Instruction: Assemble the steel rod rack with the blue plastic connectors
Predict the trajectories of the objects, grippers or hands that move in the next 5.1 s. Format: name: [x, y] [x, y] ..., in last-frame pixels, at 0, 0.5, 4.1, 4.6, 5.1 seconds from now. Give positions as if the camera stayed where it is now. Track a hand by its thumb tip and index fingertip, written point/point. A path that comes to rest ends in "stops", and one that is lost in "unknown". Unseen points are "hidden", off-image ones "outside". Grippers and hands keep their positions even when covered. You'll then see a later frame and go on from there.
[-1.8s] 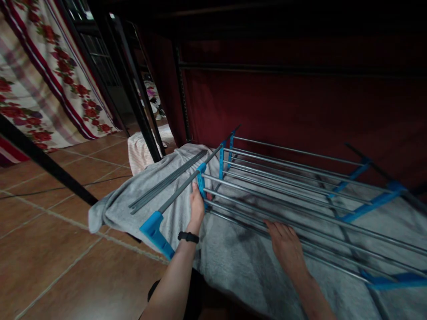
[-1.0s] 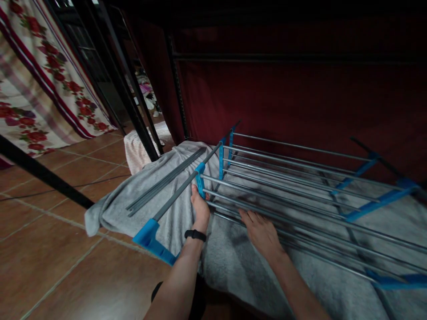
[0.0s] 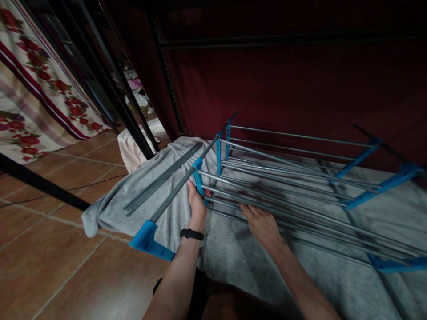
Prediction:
right hand: [249, 215]/[239, 206] [249, 215]/[239, 205] [255, 213]/[256, 212] [256, 213]/[257, 212] [258, 214]/[259, 212]

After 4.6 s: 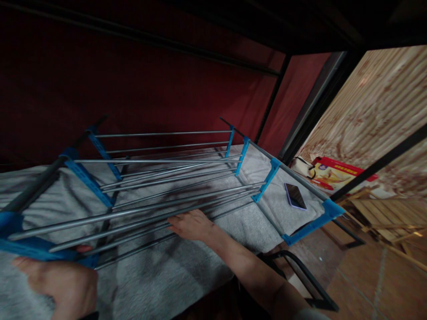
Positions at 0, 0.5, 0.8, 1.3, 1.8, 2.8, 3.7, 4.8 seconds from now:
right hand: [169, 228]/[172, 226] [172, 228]/[174, 224] [175, 229]/[174, 223] [231, 220]/[223, 219] unknown

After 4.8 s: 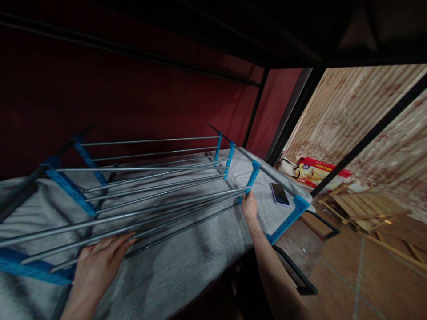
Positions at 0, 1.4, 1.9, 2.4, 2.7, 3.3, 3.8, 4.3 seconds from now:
steel rod rack with blue connectors: [171, 191] [164, 199] [180, 191] [187, 186] stops
left hand: [127, 244]/[133, 238] [155, 238]/[159, 231] [192, 214]/[193, 206] [212, 198]/[216, 195] [214, 196]/[217, 191] stops

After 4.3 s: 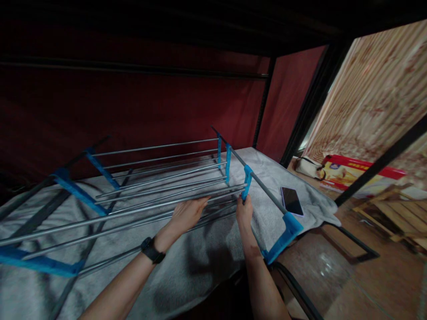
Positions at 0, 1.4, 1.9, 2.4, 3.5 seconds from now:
steel rod rack with blue connectors: [181, 193] [168, 205] [166, 206] stops
thin steel rod: [172, 202] [172, 202] [172, 202] [172, 202] [173, 217]
left hand: [205, 204]/[211, 197] [200, 211]/[209, 208] [198, 213]/[208, 205] [198, 213]/[206, 206] [201, 215]/[212, 220]

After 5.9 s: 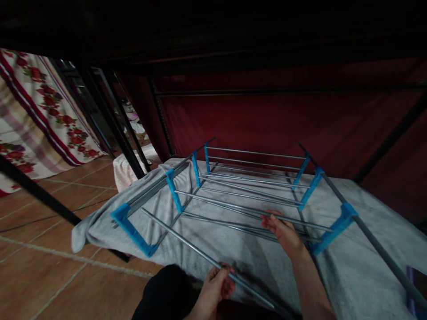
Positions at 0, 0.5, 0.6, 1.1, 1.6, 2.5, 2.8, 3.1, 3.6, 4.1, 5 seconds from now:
steel rod rack with blue connectors: [244, 200] [244, 198] [245, 199] [241, 198] [240, 200] [236, 197] [237, 198] [237, 200] [237, 196] [240, 197] [237, 194]
thin steel rod: [207, 258] [209, 249] [209, 246] [221, 234] [229, 235] stops
left hand: [231, 262]/[231, 270] [235, 251]/[233, 259] [236, 247]/[233, 256] [254, 235]/[254, 240] [230, 261]/[233, 257] [210, 287]/[221, 252] [209, 287]/[221, 251] [209, 272]/[215, 252] [179, 195]/[177, 187] [179, 196]/[179, 192] [178, 196]/[179, 194]
right hand: [272, 216]/[267, 213] [272, 214]/[268, 211] [271, 213]/[268, 210] [270, 214]/[270, 210] [270, 216]/[268, 213] [271, 216]/[269, 212] [270, 216]/[268, 212] [266, 216]/[265, 212] [263, 215]/[265, 215] unknown

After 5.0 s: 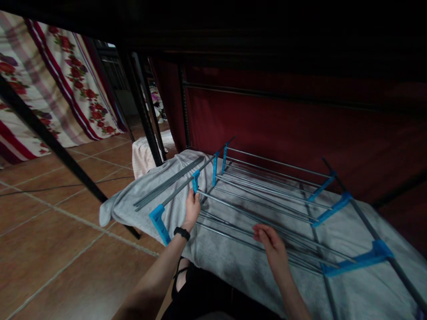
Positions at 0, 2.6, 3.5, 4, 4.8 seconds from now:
right hand: [260, 230]/[258, 226] [223, 217]/[220, 212] [222, 215]/[220, 212] [222, 214]/[220, 211] [234, 218]/[235, 218]

